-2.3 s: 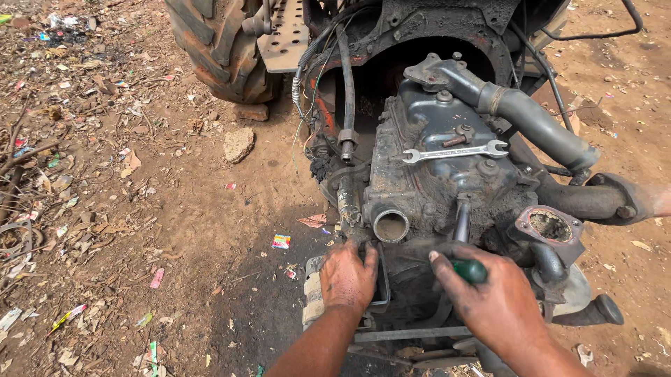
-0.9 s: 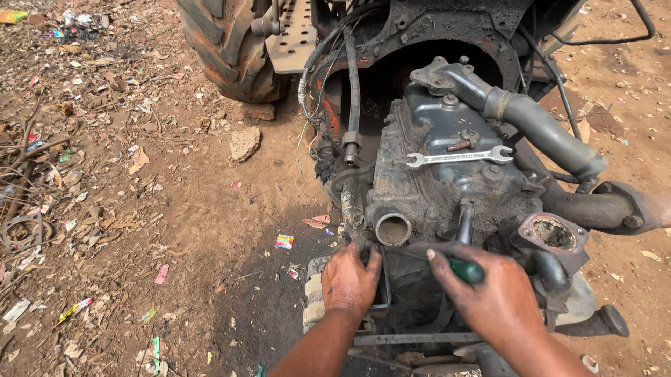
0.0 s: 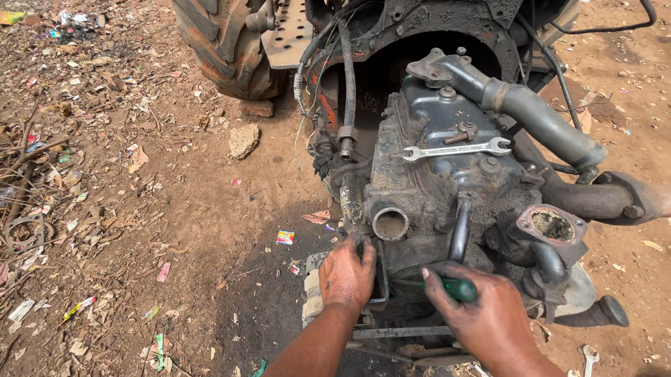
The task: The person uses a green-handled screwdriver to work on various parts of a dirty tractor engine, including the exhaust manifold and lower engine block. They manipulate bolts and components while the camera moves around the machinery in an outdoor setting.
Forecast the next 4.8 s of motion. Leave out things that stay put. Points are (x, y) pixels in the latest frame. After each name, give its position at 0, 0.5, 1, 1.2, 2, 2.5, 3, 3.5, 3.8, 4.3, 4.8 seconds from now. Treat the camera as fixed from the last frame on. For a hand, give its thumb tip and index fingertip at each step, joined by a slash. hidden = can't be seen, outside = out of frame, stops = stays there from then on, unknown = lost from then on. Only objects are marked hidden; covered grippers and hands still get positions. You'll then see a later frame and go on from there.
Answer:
green-handled screwdriver: (449, 286) (451, 273) (469, 275) (458, 309) (449, 288) (448, 224) (451, 234) (455, 234) (435, 240) (466, 231) (472, 226)
right hand: (428, 281)/(441, 274) (426, 270)/(441, 273) (441, 270)/(449, 264) (426, 288)/(429, 273) (435, 287)/(444, 274) (424, 233)/(440, 236) (428, 231)/(440, 241) (422, 239)/(434, 251) (415, 242)/(424, 233) (439, 226)/(454, 229) (446, 220)/(461, 224)

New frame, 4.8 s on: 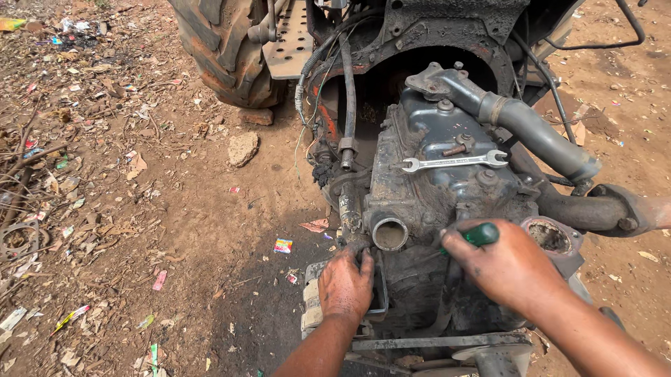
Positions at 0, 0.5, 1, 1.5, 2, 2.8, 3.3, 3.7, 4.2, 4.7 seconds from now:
green-handled screwdriver: (467, 238) (443, 222) (434, 247) (440, 265) (438, 271) (460, 255) (456, 259) (567, 274) (525, 319) (560, 345)
right hand: (441, 230)/(456, 235) (431, 221)/(445, 242) (412, 239)/(429, 253) (419, 260)/(432, 266) (421, 265)/(430, 259) (433, 258)/(445, 254) (437, 253)/(445, 241) (585, 257)/(567, 259) (507, 307)/(519, 292) (522, 329)/(532, 318)

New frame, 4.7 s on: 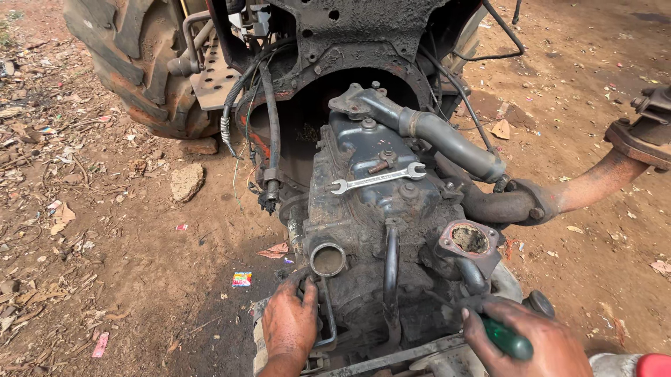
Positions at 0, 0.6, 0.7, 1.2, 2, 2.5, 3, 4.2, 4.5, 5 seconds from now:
green-handled screwdriver: (491, 329) (464, 353) (468, 357) (464, 349) (557, 310) (523, 291) (507, 264) (535, 274) (518, 270) (521, 278)
left hand: (310, 281)/(301, 278) (309, 279)/(297, 286) (309, 279)/(297, 287) (311, 280)/(297, 284) (305, 286)/(290, 273) (324, 288)/(313, 271) (430, 291)/(415, 289) (425, 299)/(411, 288) (416, 294)/(412, 291) (418, 294)/(414, 292)
right hand: (458, 320)/(466, 307) (446, 342)/(448, 329) (439, 345)/(439, 332) (436, 332)/(438, 323) (565, 289)/(547, 301) (506, 282)/(510, 291) (513, 258)/(498, 270) (545, 263)/(530, 266) (545, 256)/(518, 269) (530, 268)/(509, 269)

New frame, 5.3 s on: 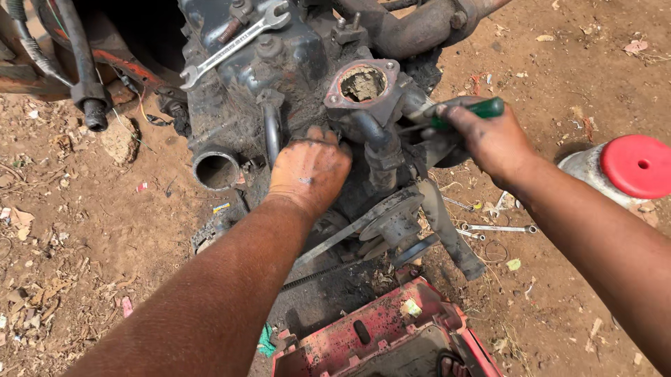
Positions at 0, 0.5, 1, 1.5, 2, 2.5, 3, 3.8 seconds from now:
green-handled screwdriver: (445, 119) (458, 106) (443, 117) (432, 91) (418, 93) (413, 97) (424, 96) (409, 111)
left hand: (330, 167)/(331, 166) (333, 168)/(334, 164) (335, 168)/(334, 162) (346, 161)/(330, 150) (319, 63)/(310, 29) (401, 43)/(381, 31) (395, 38)/(362, 43) (369, 38)/(338, 56)
right hand: (449, 116)/(437, 123) (431, 101)/(426, 115) (435, 105)/(426, 115) (435, 72)/(423, 88) (425, 78)/(416, 93) (415, 76)/(407, 93) (437, 72)/(429, 88) (417, 83)/(412, 99)

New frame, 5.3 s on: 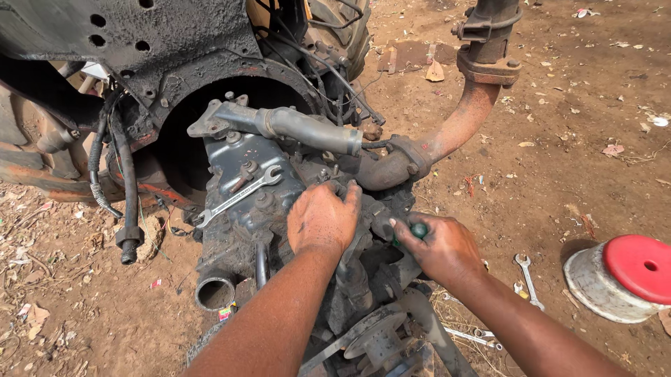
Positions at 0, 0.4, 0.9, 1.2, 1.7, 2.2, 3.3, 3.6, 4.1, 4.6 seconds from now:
green-handled screwdriver: (411, 234) (405, 260) (404, 258) (402, 259) (401, 259) (408, 258) (395, 255) (403, 241) (400, 244) (407, 264)
right hand: (391, 225)/(408, 234) (391, 250)/(397, 253) (401, 253)/(400, 262) (405, 258)/(406, 261) (407, 252)/(405, 256) (402, 258)/(409, 256) (395, 232)/(405, 238) (386, 228)/(408, 223) (383, 226)/(401, 217) (392, 255)/(402, 255)

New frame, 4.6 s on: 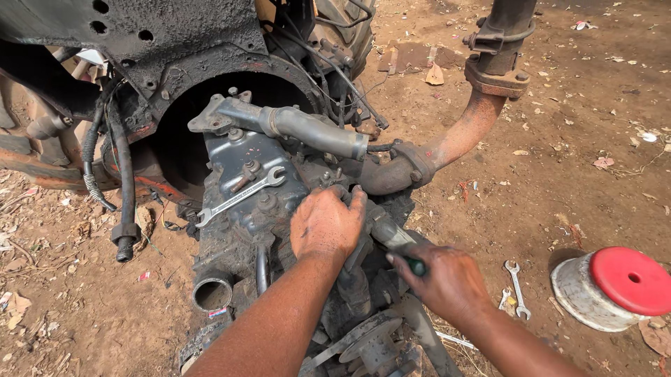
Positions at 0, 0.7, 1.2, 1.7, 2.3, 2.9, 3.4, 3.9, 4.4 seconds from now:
green-handled screwdriver: (410, 264) (413, 269) (408, 274) (396, 262) (409, 250) (529, 194) (494, 239) (463, 280) (433, 253)
right hand: (395, 256)/(404, 255) (395, 268)/(405, 261) (392, 266)/(400, 260) (399, 251)/(398, 256) (397, 245)/(403, 242) (503, 224)/(505, 212) (482, 267)/(483, 258) (474, 285)/(472, 266) (436, 258)/(433, 242)

